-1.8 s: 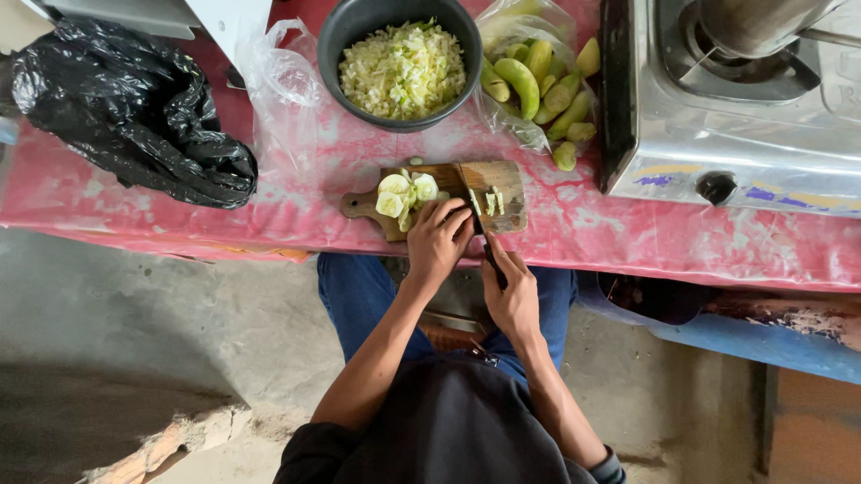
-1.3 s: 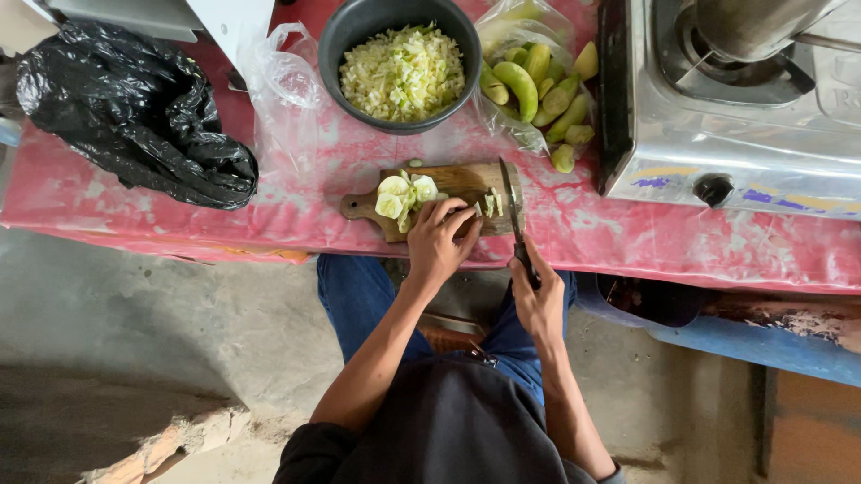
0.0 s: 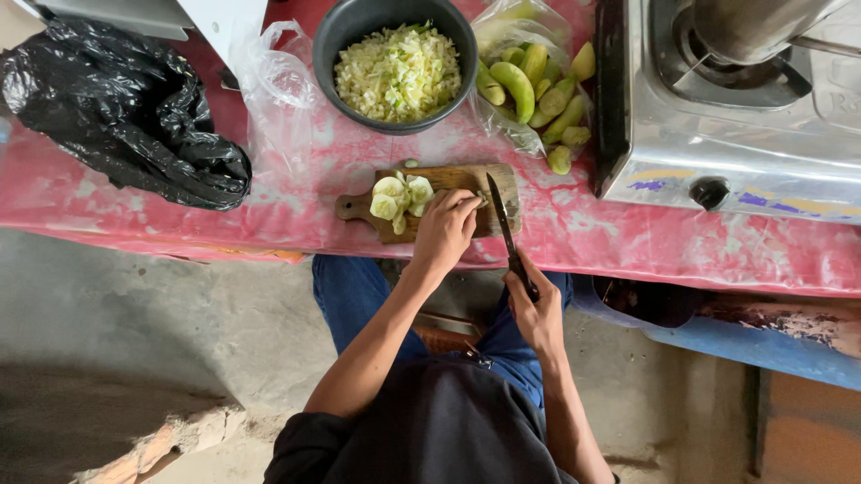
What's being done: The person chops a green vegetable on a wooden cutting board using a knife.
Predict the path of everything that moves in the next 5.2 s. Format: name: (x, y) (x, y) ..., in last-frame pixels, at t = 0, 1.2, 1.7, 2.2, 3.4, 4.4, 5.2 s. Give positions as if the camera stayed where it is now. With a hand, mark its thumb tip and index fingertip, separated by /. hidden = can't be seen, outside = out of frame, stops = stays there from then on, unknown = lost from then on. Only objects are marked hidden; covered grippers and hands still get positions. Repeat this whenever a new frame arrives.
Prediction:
black-handled kitchen knife: (509, 237) (497, 233) (495, 231) (489, 231) (480, 224) (501, 224) (495, 226)
left hand: (473, 212)/(478, 200) (469, 213)/(469, 204) (469, 214)/(468, 208) (468, 216)/(467, 209) (463, 228)/(461, 212) stops
right hand: (509, 275)/(515, 247) (505, 273)/(512, 243) (505, 273)/(511, 244) (501, 271)/(505, 242) (494, 267)/(499, 239) (509, 262)/(517, 234) (504, 260)/(511, 233)

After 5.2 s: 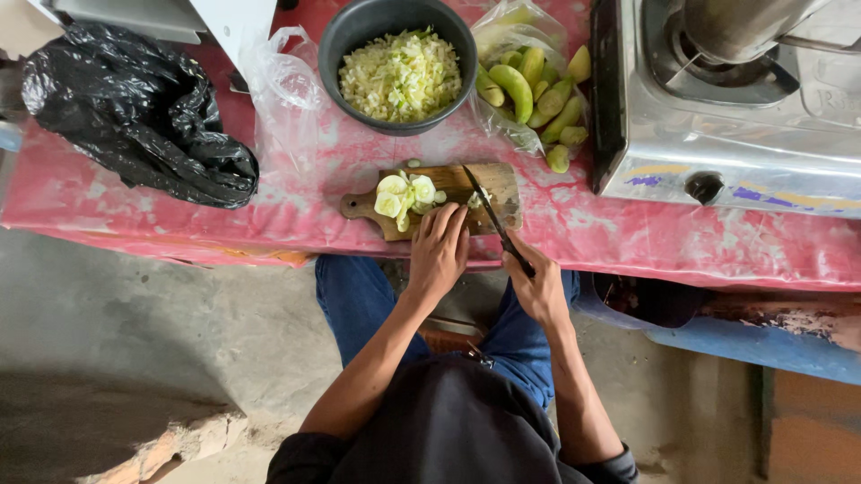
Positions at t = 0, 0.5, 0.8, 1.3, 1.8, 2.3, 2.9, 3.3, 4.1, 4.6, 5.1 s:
black-handled kitchen knife: (496, 223) (503, 225) (501, 224) (489, 228) (492, 230) (501, 227) (496, 224) (499, 221) (497, 229) (490, 234) (481, 238)
left hand: (465, 231)/(463, 206) (467, 233)/(463, 208) (467, 233)/(463, 209) (466, 234)/(460, 206) (469, 234)/(460, 209) (465, 231)/(457, 203) (467, 230)/(459, 201) (471, 231)/(464, 202) (473, 233)/(496, 203) (462, 223)/(470, 192) (452, 231)/(469, 204)
right hand: (505, 256)/(512, 230) (508, 257)/(516, 229) (510, 257)/(516, 233) (498, 264)/(504, 238) (501, 265)/(508, 240) (506, 257)/(515, 233) (502, 259)/(510, 233) (501, 251)/(510, 226) (502, 262)/(507, 232) (499, 268)/(505, 243) (489, 270)/(492, 247)

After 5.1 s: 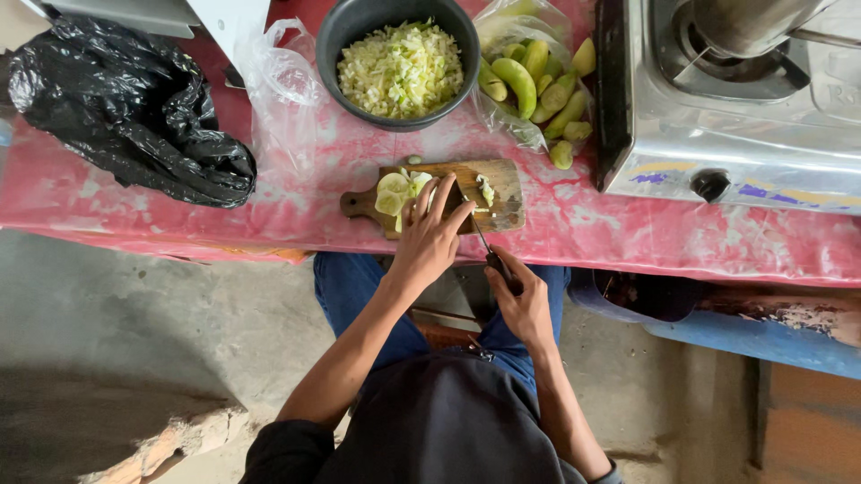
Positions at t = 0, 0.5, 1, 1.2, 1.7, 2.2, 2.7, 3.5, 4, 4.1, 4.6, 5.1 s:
black-handled kitchen knife: (482, 239) (488, 240) (506, 238) (504, 239) (509, 239) (501, 244) (500, 237) (497, 234) (490, 231) (495, 228) (491, 235) (496, 229)
left hand: (452, 232)/(469, 204) (451, 205)/(463, 176) (459, 203)/(472, 196) (464, 209)/(470, 203) (472, 198)/(472, 197) (473, 211)/(474, 202) (471, 213)/(475, 204) (464, 211)/(469, 202) (459, 208)/(466, 200) (460, 208)/(469, 201) (464, 208)/(464, 201) (464, 228)/(466, 217)
right hand: (490, 272)/(493, 248) (498, 276)/(498, 253) (514, 278)/(515, 252) (513, 279)/(515, 254) (514, 280)/(515, 255) (506, 286)/(512, 260) (501, 274)/(509, 249) (502, 272)/(510, 246) (492, 261)/(500, 236) (498, 269)/(505, 243) stops

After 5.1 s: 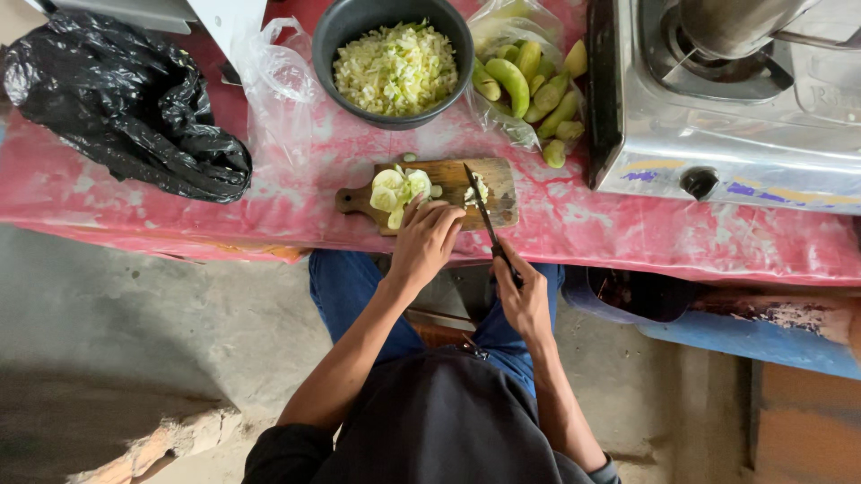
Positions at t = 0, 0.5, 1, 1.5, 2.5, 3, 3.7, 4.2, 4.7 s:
black-handled kitchen knife: (490, 226) (484, 238) (486, 232) (490, 228) (479, 237) (499, 230) (468, 238) (444, 237) (441, 234)
left hand: (458, 224)/(460, 213) (461, 235)/(463, 215) (432, 213)/(429, 194) (424, 200)/(422, 174) (427, 200)/(430, 195) (452, 191)/(451, 189) (421, 166)/(421, 157) (397, 173)/(395, 161) (382, 192)/(386, 179)
right hand: (495, 262)/(499, 238) (491, 273)/(496, 249) (496, 268)/(501, 246) (495, 263)/(500, 242) (488, 269)/(489, 246) (504, 260)/(507, 240) (478, 274)/(475, 250) (455, 267)/(443, 253) (457, 265)/(444, 251)

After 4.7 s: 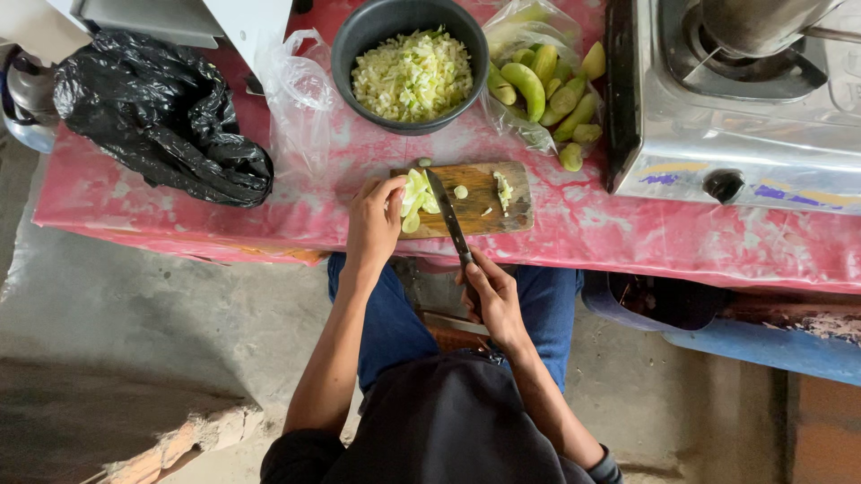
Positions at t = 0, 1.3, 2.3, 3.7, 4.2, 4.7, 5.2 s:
black-handled kitchen knife: (456, 234) (481, 231) (487, 249) (498, 246) (497, 235) (497, 232) (496, 243)
small stack of green vegetable slices: hidden (442, 198) (423, 202) (478, 206) stops
left hand: (399, 193)/(403, 180) (441, 204)/(441, 195) (430, 195)/(430, 185) (475, 218)/(472, 209) stops
right hand: (472, 265)/(459, 251) (492, 265)/(494, 244) (500, 286)/(500, 262) (503, 279)/(511, 256) (503, 266)/(509, 246) (502, 267)/(510, 247) (499, 274)/(510, 252)

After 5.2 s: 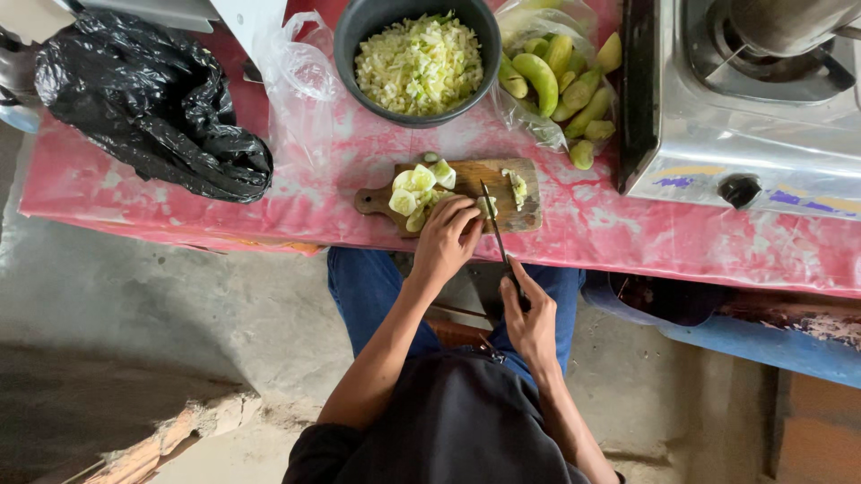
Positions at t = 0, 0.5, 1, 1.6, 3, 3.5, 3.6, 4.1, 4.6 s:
black-handled kitchen knife: (502, 247) (503, 245) (502, 239) (504, 240) (515, 219) (503, 234) (503, 232) stops
right hand: (505, 280)/(516, 256) (508, 281)/(518, 257) (507, 272)/(512, 249) (509, 269)/(515, 248) (516, 254)/(525, 233) (509, 269)/(518, 248) (508, 266)/(517, 246) (506, 258)/(513, 229) (508, 264)/(514, 234)

